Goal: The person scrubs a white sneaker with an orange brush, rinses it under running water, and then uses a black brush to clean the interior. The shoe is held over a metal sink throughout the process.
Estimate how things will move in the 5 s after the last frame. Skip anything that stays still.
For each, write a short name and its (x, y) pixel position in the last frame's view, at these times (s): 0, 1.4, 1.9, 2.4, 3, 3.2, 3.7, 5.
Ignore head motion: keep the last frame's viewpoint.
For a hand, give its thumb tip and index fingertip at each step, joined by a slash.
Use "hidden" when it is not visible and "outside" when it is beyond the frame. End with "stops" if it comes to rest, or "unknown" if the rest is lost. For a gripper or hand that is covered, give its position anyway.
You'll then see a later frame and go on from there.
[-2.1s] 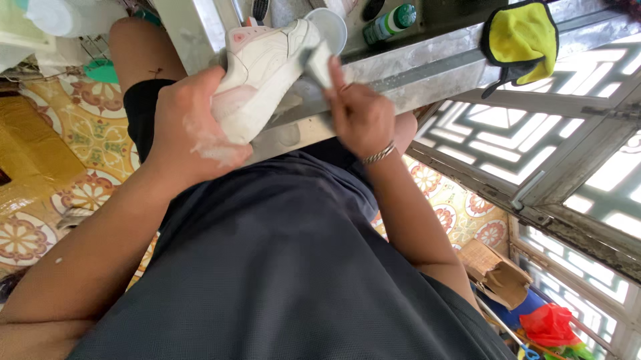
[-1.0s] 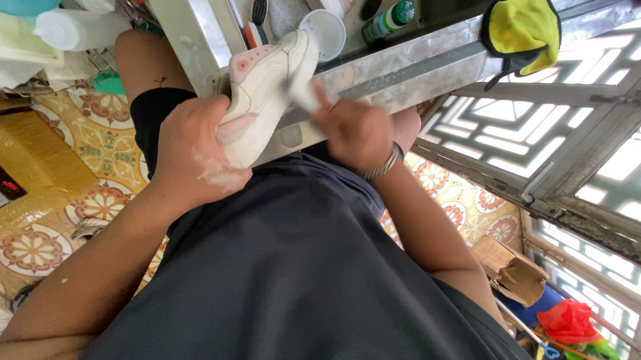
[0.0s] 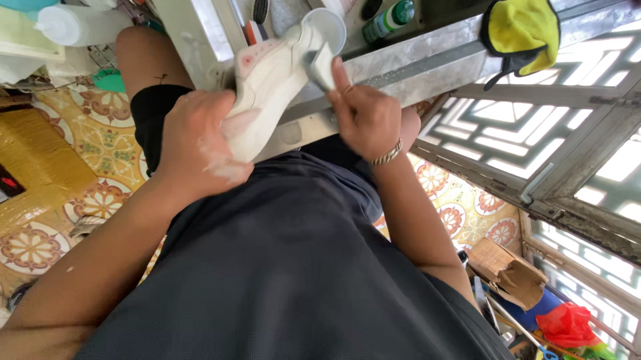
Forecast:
white sneaker with pink trim: (268, 88) (238, 106) (237, 106) (240, 109) (239, 102) (265, 76) (271, 64) (312, 70)
white brush with blue-grey bristles: (320, 68) (306, 85) (309, 83) (325, 73) (340, 77) (355, 61) (385, 87) (321, 111)
left hand: (245, 148)/(229, 119) (200, 169)/(200, 116) (198, 170)/(198, 113) (199, 173)/(200, 119) (189, 157)/(184, 96) (210, 118)/(210, 30) (334, 111)/(347, 83) (329, 115)/(332, 71)
right hand: (327, 86)/(328, 67) (318, 115)/(319, 85) (319, 114)/(321, 85) (328, 95)/(329, 79) (345, 98)/(349, 77) (357, 88)/(356, 90) (382, 113)/(393, 80) (334, 128)/(335, 101)

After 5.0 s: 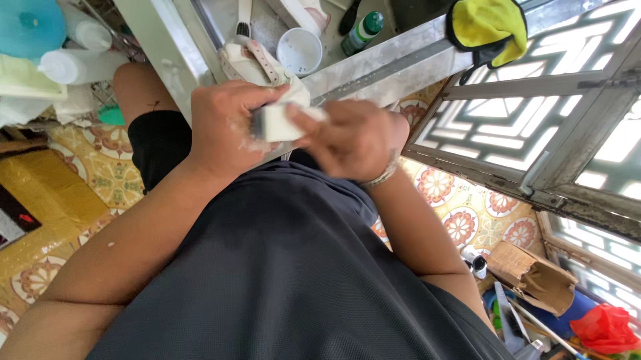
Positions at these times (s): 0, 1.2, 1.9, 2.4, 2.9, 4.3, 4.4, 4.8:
white sneaker with pink trim: (265, 85) (228, 94) (217, 107) (179, 82) (191, 63) (189, 80) (187, 78) (189, 106)
white brush with blue-grey bristles: (280, 122) (242, 139) (295, 28) (268, 54) (279, 52) (257, 38) stops
orange brush with dark bristles: (225, 60) (225, 60) (225, 60) (225, 60) (225, 60) (265, 30) (275, 43) (283, 37)
left hand: (288, 124)/(283, 84) (229, 154)/(213, 124) (169, 164)/(167, 136) (108, 83)/(128, 63) (166, 109)/(180, 66) (191, 137)/(174, 118) (196, 139)/(181, 111) (195, 131)/(192, 120)
right hand: (296, 137)/(291, 111) (264, 156)/(257, 125) (301, 52)/(308, 22) (250, 97)/(265, 70) (284, 84)/(291, 63) (292, 56)/(285, 31) (303, 65)/(293, 43) (297, 58)/(308, 50)

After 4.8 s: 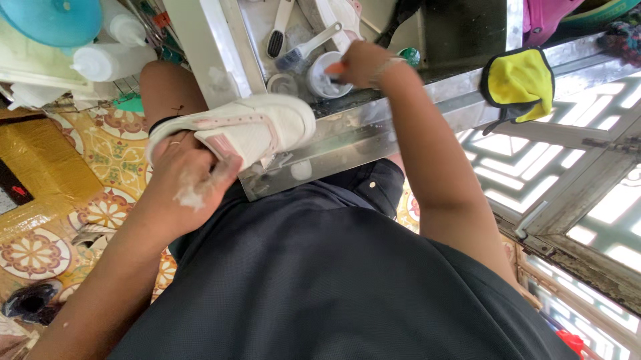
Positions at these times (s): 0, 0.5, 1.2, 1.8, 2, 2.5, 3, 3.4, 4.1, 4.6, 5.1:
white sneaker with pink trim: (238, 130) (250, 124) (284, 137) (302, 142) (308, 133) (305, 133) (306, 135) (304, 140) stops
orange brush with dark bristles: (337, 70) (387, 124) (313, 161) (351, 149) (310, 182) (326, 167) (332, 170) (345, 145) (323, 170) (322, 174) (349, 147)
left hand: (242, 159)/(236, 141) (243, 145)/(248, 113) (295, 136)/(314, 127) (279, 127)/(322, 124) (270, 124)/(319, 122) (272, 120)/(322, 118) (269, 121)/(320, 117) (273, 123)/(324, 121) (289, 142)/(318, 137) (313, 182)/(327, 131) (311, 188)/(325, 133)
right hand: (337, 82)/(348, 74) (375, 138)/(386, 95) (315, 153)/(323, 118) (335, 143)/(342, 123) (319, 173)/(322, 139) (316, 171)/(319, 140) (326, 158)/(330, 127) (331, 152)/(321, 127) (327, 155)/(332, 125) (321, 171)/(317, 144) (336, 145)/(344, 133)

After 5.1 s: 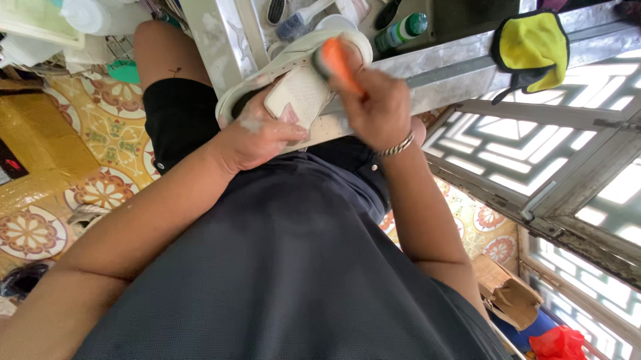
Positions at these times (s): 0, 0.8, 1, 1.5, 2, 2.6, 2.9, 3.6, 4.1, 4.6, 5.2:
white sneaker with pink trim: (295, 85) (296, 72) (285, 49) (259, 28) (254, 29) (280, 80) (285, 80) (280, 80) (281, 79) (285, 83) (287, 83)
orange brush with dark bristles: (339, 66) (331, 81) (404, 18) outside outside (362, 56) (322, 83) (318, 98) (316, 84) (351, 72) (344, 91)
left hand: (302, 135)/(316, 76) (291, 102)/(301, 59) (268, 87)/(279, 42) (196, 19)/(246, 13) (226, 48)/(254, 21) (332, 134)/(336, 92) (327, 141)/(329, 120) (324, 146)/(326, 107) (324, 146)/(321, 135) (327, 149)/(321, 104) (331, 153)/(333, 97)
right hand: (328, 86)/(336, 73) (336, 90)/(346, 54) (394, 30)/outside outside outside (370, 88)/(383, 34) (335, 97)/(349, 55) (332, 118)/(330, 90) (334, 100)/(333, 61) (344, 95)/(334, 67) (341, 110)/(348, 93)

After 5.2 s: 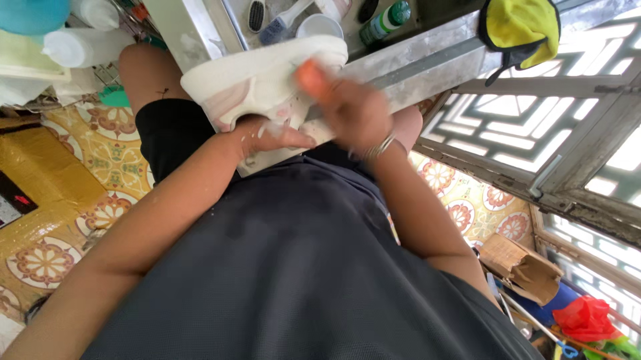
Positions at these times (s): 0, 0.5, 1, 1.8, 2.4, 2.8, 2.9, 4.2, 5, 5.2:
white sneaker with pink trim: (260, 82) (257, 69) (263, 91) (271, 88) (271, 86) (262, 79) (260, 77) (285, 65) (293, 51) (291, 50)
orange brush with dark bristles: (314, 82) (326, 66) (353, 59) (319, 81) (299, 81) (312, 50) (268, 91) (310, 55) (277, 90) (272, 93)
left hand: (314, 146)/(310, 91) (307, 129)/(316, 91) (279, 119)/(289, 90) (178, 62)/(285, 57) (151, 45)/(245, 24) (138, 26)/outside (137, 25)/outside (291, 109)/(288, 72) (290, 108)/(281, 82) (292, 107)/(281, 84)
right hand: (314, 102)/(319, 84) (322, 84)/(331, 53) (338, 72)/(357, 37) (322, 83)/(341, 43) (306, 88)/(308, 64) (285, 100)/(283, 66) (274, 118)/(268, 83) (315, 74)/(319, 30) (290, 101)/(282, 74) (289, 93)/(289, 79)

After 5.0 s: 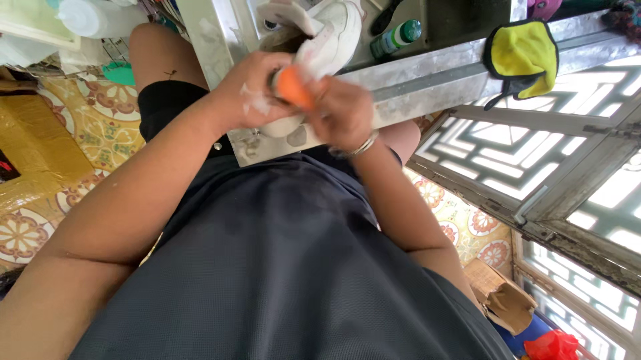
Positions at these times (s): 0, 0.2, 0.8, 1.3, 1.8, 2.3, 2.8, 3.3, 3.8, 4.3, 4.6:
white sneaker with pink trim: (312, 52) (311, 51) (313, 51) (301, 65) (299, 47) (300, 43) (300, 50) (294, 51) (306, 62) (321, 87) (309, 112)
orange brush with dark bristles: (292, 88) (286, 90) (292, 90) (315, 52) (324, 69) (296, 103) (339, 64) (346, 74) (356, 55) (390, 84) (340, 88)
left hand: (303, 107)/(297, 81) (304, 106)/(297, 83) (305, 109)/(304, 82) (304, 110)/(295, 86) (310, 120)/(308, 53) (309, 109)/(319, 58) (310, 110)/(312, 51) (311, 114)/(316, 62) (286, 91)/(293, 61) (360, 107)/(350, 61) (352, 114)/(337, 80)
right hand: (303, 101)/(300, 73) (303, 93)/(305, 79) (304, 102)/(295, 75) (313, 68)/(322, 26) (318, 81)/(328, 40) (298, 122)/(303, 89) (331, 77)/(348, 43) (337, 75)/(360, 49) (335, 76)/(347, 41) (411, 84)/(410, 93) (369, 82)/(369, 71)

